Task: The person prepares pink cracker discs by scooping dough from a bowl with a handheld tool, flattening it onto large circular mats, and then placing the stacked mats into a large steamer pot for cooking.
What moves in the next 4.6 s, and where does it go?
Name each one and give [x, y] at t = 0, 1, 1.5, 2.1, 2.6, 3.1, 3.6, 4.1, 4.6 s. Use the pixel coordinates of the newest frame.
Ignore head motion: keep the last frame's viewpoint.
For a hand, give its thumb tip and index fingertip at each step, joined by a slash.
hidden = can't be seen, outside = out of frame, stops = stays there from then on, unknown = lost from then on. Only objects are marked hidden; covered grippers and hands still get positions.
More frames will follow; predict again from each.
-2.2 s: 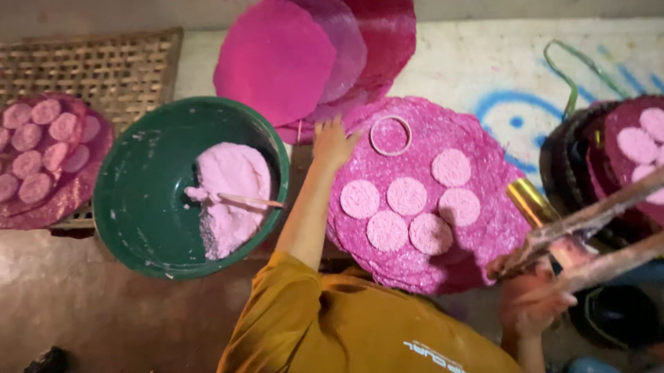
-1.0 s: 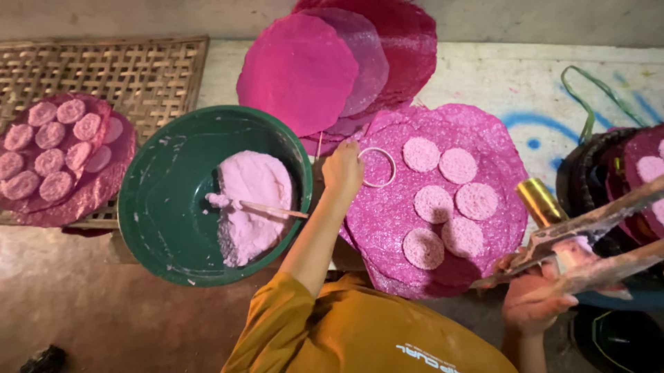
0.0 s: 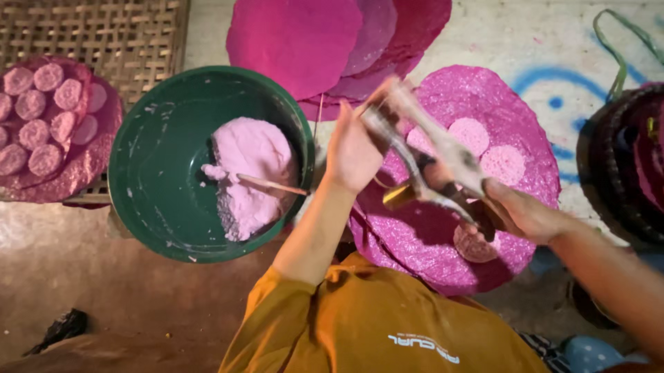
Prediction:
hand dough press with brass cylinder: [441, 176] [421, 148] [413, 157] [421, 140] [461, 131] [528, 183] [545, 197] [551, 201] [546, 201]
pale plastic ring mold: [394, 166] [394, 166] [394, 166] [394, 166] [394, 166] [408, 173] [408, 175] [405, 177] [397, 177]
left hand: [343, 104]/[390, 86] [335, 83]/[350, 102] [333, 91]/[347, 108] [344, 67]/[360, 84] [375, 161]/[372, 134] [401, 197]/[390, 139] [402, 169]/[404, 152] [400, 162]/[406, 151] [393, 200]/[389, 148]
right hand: [490, 181]/[461, 207] [447, 154]/[450, 169] [441, 164]/[450, 192] [447, 150]/[443, 153] [483, 152]/[464, 173] [546, 222]/[498, 199] [563, 237]/[515, 211] [565, 243]/[520, 215] [556, 242]/[514, 215]

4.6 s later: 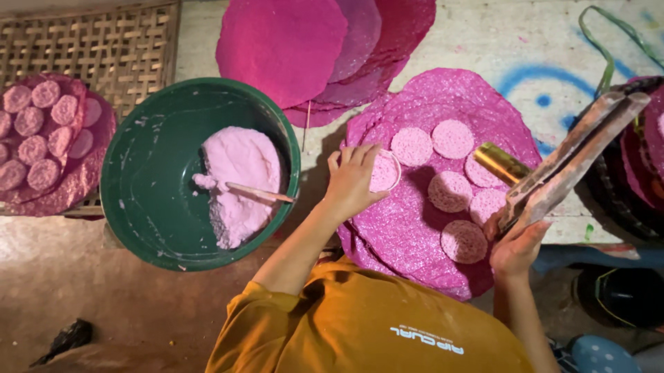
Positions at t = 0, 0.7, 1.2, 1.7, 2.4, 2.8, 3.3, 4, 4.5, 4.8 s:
hand dough press with brass cylinder: [539, 189] [536, 189] [539, 192] [546, 197] [252, 275] [152, 270] [135, 173] [125, 164] [135, 154] [161, 164]
pale plastic ring mold: [379, 171] [376, 170] [383, 168] [400, 197] [361, 161] stops
wooden dough spatula: [259, 193] [259, 193] [259, 193] [259, 193] [259, 193] [259, 193] [259, 193] [254, 163] [283, 160] [205, 117]
left hand: [386, 196]/[378, 144] [393, 197]/[394, 161] [396, 195]/[382, 141] [409, 226]/[404, 168] [269, 264]/[281, 239] [139, 262]/[159, 240] [150, 183]/[168, 170] [142, 153]/[113, 133] [150, 149]/[118, 127] [173, 177]/[159, 133]
right hand: [551, 229]/[509, 204] [546, 232]/[508, 205] [553, 232]/[516, 205] [546, 233]/[511, 219] [257, 280]/[259, 237] [180, 269]/[213, 255] [210, 120]/[188, 92] [232, 167]/[251, 171] [270, 171]/[276, 161] [204, 135]/[204, 128]

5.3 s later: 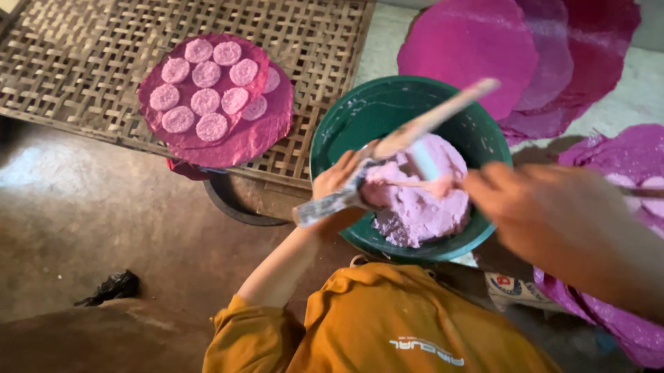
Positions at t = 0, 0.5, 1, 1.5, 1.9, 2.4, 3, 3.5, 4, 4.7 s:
hand dough press with brass cylinder: [365, 180] [352, 161] [369, 155] [378, 178] [354, 174] [360, 173] [354, 168] [352, 142] [315, 132] [528, 294]
wooden dough spatula: [508, 188] [464, 167] [440, 190] [474, 176] [513, 200] [505, 193] [501, 187] [428, 209] [428, 220] [468, 231]
left hand: [384, 196]/[376, 149] [375, 155]/[353, 120] [378, 163]/[366, 129] [383, 192]/[377, 143] [370, 185]/[362, 153] [366, 168]/[363, 149] [367, 175]/[359, 149] [361, 149]/[354, 124] [334, 135]/[330, 123] [509, 302]/[519, 280]
right hand: [500, 203]/[475, 183] [463, 191]/[451, 171] [432, 200]/[430, 187] [423, 192]/[414, 184] [499, 210]/[470, 187] [462, 205]/[449, 189] [465, 198]/[440, 176] [429, 221]/[425, 201] [422, 228]/[414, 220] [618, 351]/outside

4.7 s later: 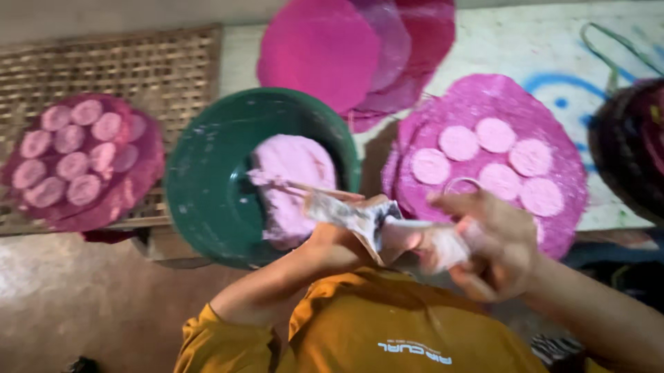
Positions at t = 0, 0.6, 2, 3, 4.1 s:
hand dough press with brass cylinder: [394, 233] [490, 192] [477, 183] [488, 187] [612, 224]
pale plastic ring mold: [464, 194] [464, 194] [464, 194] [464, 194] [483, 204]
left hand: [395, 247]/[402, 226] [472, 193]/[478, 167] [381, 136]/[396, 139] [401, 132]/[418, 138] [470, 236]/[469, 174]
right hand: [455, 254]/[466, 219] [547, 259]/[505, 220] [519, 192]/[509, 223] [518, 197]/[509, 220] [656, 284]/[593, 243]

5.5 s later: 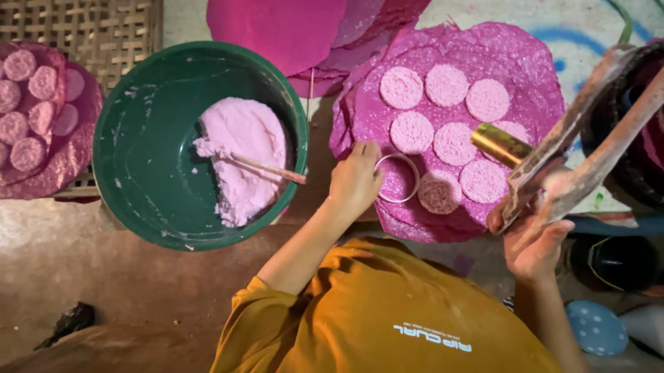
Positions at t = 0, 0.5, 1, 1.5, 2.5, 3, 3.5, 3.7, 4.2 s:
hand dough press with brass cylinder: [550, 176] [445, 174] [406, 150] [415, 138] [392, 280] [235, 231] [113, 105] [103, 107] [104, 100]
pale plastic ring mold: [395, 178] [329, 150] [241, 112] stops
wooden dough spatula: [267, 168] [267, 168] [267, 168] [267, 168] [267, 168] [267, 168] [267, 168] [262, 100] [292, 118]
left hand: [384, 168]/[376, 153] [346, 84]/[401, 72] [300, 96]/[327, 114] [316, 85]/[337, 104] [390, 280]/[410, 258] [226, 215]/[236, 206] [137, 123]/[150, 112] [123, 101]/[100, 78] [124, 90]/[85, 64]
right hand: [578, 231]/[517, 190] [495, 175]/[465, 210] [445, 157]/[465, 192] [445, 149]/[450, 147] [431, 279]/[432, 229] [268, 223]/[277, 227] [184, 48]/[165, 13] [240, 103]/[242, 92] [266, 137]/[247, 129]

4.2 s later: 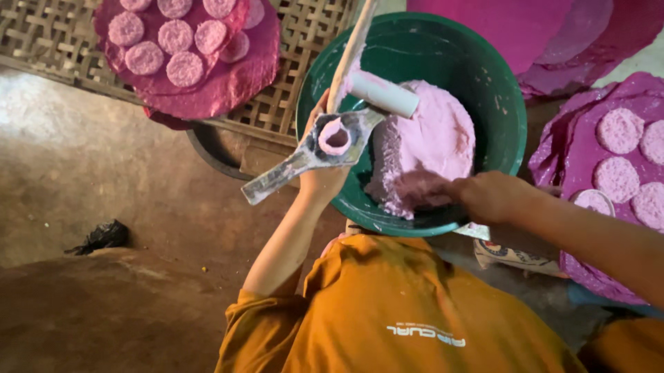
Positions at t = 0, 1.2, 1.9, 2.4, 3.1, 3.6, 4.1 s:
hand dough press with brass cylinder: [335, 138] [348, 144] [371, 141] [353, 137] [352, 107] [363, 104] [419, 156]
wooden dough spatula: [482, 192] [531, 160] [543, 154] [532, 149] [448, 179] [440, 173] [457, 202]
left hand: [363, 135]/[331, 93] [366, 155]/[364, 123] [383, 154]/[375, 93] [368, 142]/[360, 96] [370, 111]/[353, 76] [368, 103]/[364, 62] [426, 196]/[447, 175]
right hand: [465, 213]/[436, 192] [503, 179]/[474, 150] [473, 169]/[449, 149] [515, 175]/[488, 143] [418, 165]/[409, 136] [424, 169]/[421, 144] [520, 157]/[506, 118]

